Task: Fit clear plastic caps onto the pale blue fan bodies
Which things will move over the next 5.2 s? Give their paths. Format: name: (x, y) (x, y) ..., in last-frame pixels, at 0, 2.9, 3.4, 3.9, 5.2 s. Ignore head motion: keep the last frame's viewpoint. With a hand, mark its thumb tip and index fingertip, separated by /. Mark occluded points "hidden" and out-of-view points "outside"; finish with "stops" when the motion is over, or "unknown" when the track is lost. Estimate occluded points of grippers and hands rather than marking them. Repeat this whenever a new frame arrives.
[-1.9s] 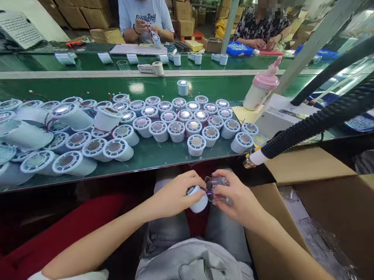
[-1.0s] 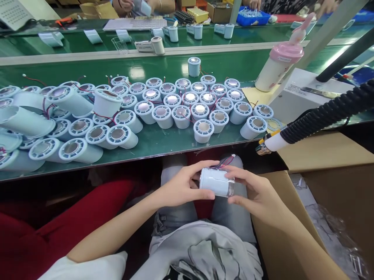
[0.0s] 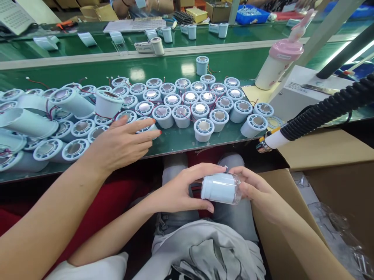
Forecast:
pale blue fan body: (219, 188) (202, 62) stops
clear plastic cap: (228, 189) (202, 65) stops
pale blue fan body: (145, 128) (119, 123) (186, 171) (212, 182) (225, 190)
clear plastic cap: hidden hidden (227, 184) (231, 185) (233, 191)
left hand: (215, 215)/(227, 172) (161, 128)/(142, 130) (187, 158)/(190, 160) (219, 185)/(220, 174) (224, 214)/(233, 171)

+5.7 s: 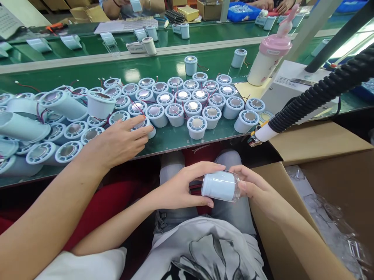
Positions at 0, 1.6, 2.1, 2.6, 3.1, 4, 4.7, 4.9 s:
pale blue fan body: (219, 186) (18, 148) (24, 141) stops
clear plastic cap: (228, 187) (25, 151) (31, 142) stops
pale blue fan body: (144, 128) (144, 128) (126, 132) (124, 129) (200, 182) (212, 182) (215, 187) (215, 187)
clear plastic cap: hidden hidden hidden (227, 188) (222, 173) (221, 185) (224, 188) (224, 188)
left hand: (216, 212)/(227, 169) (42, 155)/outside (152, 134)/(138, 122) (144, 128)/(139, 122) (208, 178)/(211, 180) (216, 202)/(220, 167) (213, 214)/(225, 170) (213, 214)/(224, 171)

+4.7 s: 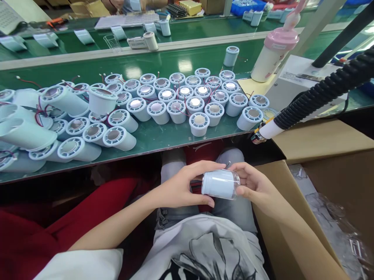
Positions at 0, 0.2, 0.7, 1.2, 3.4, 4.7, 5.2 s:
pale blue fan body: (218, 184) (218, 184) (219, 186) (218, 182) (227, 50) stops
clear plastic cap: (227, 185) (228, 185) (229, 187) (227, 184) (226, 53) stops
pale blue fan body: (199, 124) (199, 124) (199, 124) (199, 124) (211, 152) (229, 174) (232, 177)
clear plastic cap: hidden hidden hidden hidden (278, 182) (244, 175) (245, 177)
left hand: (215, 211)/(227, 167) (215, 212)/(227, 168) (212, 212)/(229, 171) (218, 203)/(223, 167) (205, 144)/(209, 144) (230, 193)/(229, 161) (226, 205)/(237, 163)
right hand: (233, 188)/(227, 173) (234, 180)/(228, 174) (234, 166)/(221, 183) (248, 191)/(225, 167) (266, 196)/(261, 172) (236, 193)/(234, 174) (240, 194)/(238, 170)

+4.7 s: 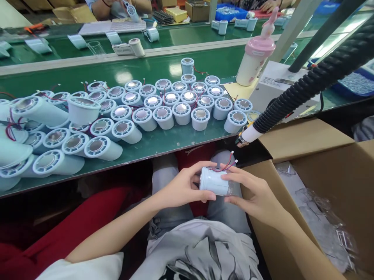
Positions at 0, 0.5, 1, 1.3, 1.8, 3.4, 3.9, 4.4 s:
pale blue fan body: (214, 181) (215, 185) (216, 186) (215, 187) (216, 188) hidden (185, 65) (185, 65)
clear plastic cap: (224, 184) (224, 187) (224, 186) (225, 188) (225, 190) hidden (185, 67) (185, 67)
pale blue fan body: (200, 117) (200, 117) (200, 117) (200, 117) (200, 117) (200, 117) (194, 119) (201, 139)
left hand: (217, 200)/(217, 167) (214, 212)/(223, 169) (212, 213)/(221, 169) (211, 213)/(223, 171) (212, 212)/(222, 176) unknown
right hand: (225, 198)/(221, 180) (227, 200)/(225, 176) (230, 186)/(224, 176) (230, 176)/(224, 183) (229, 168)/(216, 196) (305, 177)/(304, 176) unknown

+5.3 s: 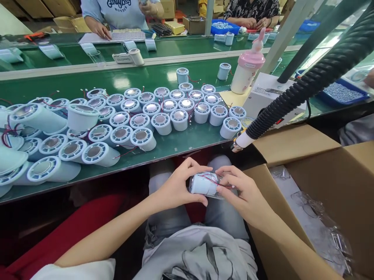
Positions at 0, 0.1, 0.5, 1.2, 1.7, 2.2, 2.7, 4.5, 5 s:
pale blue fan body: (204, 184) (204, 187) (208, 187) (212, 192) (212, 193) (213, 194) (213, 191) hidden (200, 73)
clear plastic cap: (214, 189) (214, 191) (219, 189) (221, 193) (221, 194) (222, 196) (221, 193) hidden (200, 75)
left hand: (211, 209)/(213, 171) (210, 210)/(214, 175) (211, 202)/(215, 172) (211, 217)/(220, 177) (208, 220)/(219, 178) (209, 220)/(222, 181) (213, 211)/(216, 174) unknown
right hand: (219, 186)/(222, 196) (222, 184)/(224, 195) (218, 202)/(214, 185) (224, 200)/(220, 182) (226, 183)/(220, 185) (222, 173)/(216, 199) (226, 204)/(221, 187) unknown

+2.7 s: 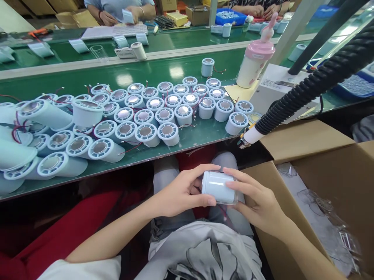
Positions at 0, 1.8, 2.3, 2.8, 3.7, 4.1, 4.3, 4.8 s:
pale blue fan body: (219, 187) hidden (208, 63) stops
clear plastic cap: (227, 189) hidden (208, 66) stops
pale blue fan body: (168, 134) (168, 134) (168, 134) (181, 156) (206, 185) (209, 182) (216, 182) (217, 180)
clear plastic cap: hidden hidden hidden (250, 182) (225, 179) (221, 186) (225, 186) (229, 183)

